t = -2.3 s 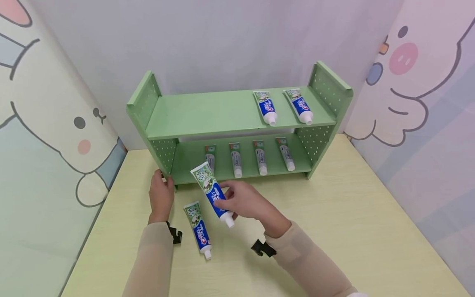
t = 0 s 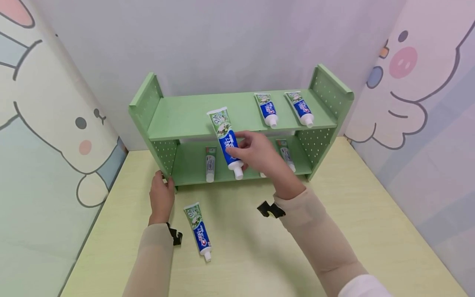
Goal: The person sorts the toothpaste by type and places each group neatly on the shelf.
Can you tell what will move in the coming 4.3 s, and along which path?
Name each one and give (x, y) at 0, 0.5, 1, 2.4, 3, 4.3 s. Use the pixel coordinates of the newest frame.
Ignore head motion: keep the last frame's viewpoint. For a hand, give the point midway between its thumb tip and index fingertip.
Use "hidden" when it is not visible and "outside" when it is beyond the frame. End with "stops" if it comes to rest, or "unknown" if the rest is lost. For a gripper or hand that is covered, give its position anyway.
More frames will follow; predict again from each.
blue and green Crest toothpaste tube: (226, 142) (228, 128) (231, 117) (236, 110) stops
right hand: (229, 141) (230, 127) (232, 116) (236, 106) (235, 106) (234, 114)

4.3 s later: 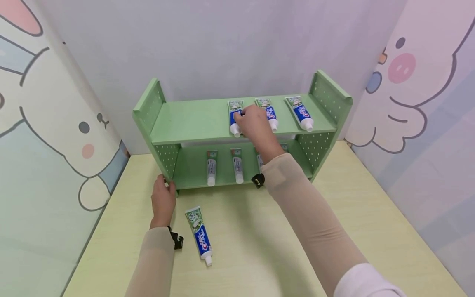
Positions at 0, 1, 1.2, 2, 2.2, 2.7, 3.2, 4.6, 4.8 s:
right hand: (235, 118) (237, 110) (237, 111) (235, 123) (234, 126) (228, 141) (224, 156) (215, 183) (213, 187)

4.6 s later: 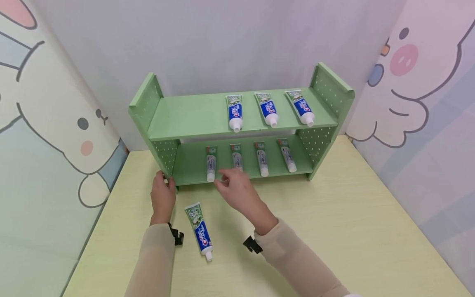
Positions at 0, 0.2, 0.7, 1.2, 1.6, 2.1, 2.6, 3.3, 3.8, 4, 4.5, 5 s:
right hand: (214, 179) (213, 184) (211, 190) (209, 198) (209, 203) (207, 210) (204, 219) (201, 233) (201, 239) (201, 239) (200, 240) (197, 242)

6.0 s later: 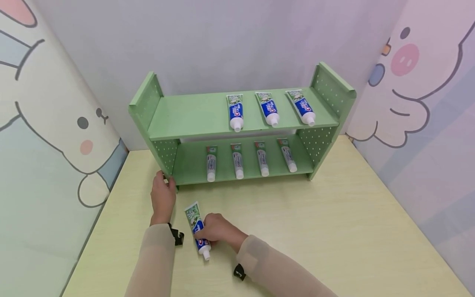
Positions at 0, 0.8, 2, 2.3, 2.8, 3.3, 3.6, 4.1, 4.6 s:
blue and green Crest toothpaste tube: (198, 230) (201, 227) (205, 219) (205, 216) (205, 212) (204, 207) (203, 204) (201, 199) (198, 189)
right hand: (198, 240) (200, 238) (204, 227) (204, 223) (204, 219) (203, 214) (202, 212) (201, 205) (198, 194)

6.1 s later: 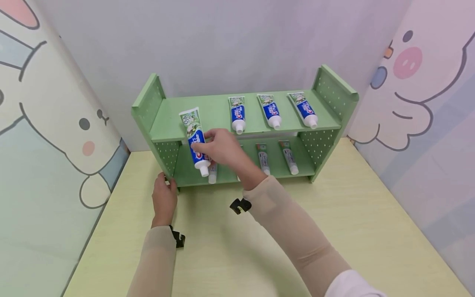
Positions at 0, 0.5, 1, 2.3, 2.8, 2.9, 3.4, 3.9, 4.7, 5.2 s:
blue and green Crest toothpaste tube: (196, 141) (196, 128) (195, 121) (196, 115) stops
right hand: (196, 140) (194, 127) (192, 126) (192, 119) (193, 117) (193, 117) (196, 116) (196, 107) (196, 110) (197, 116)

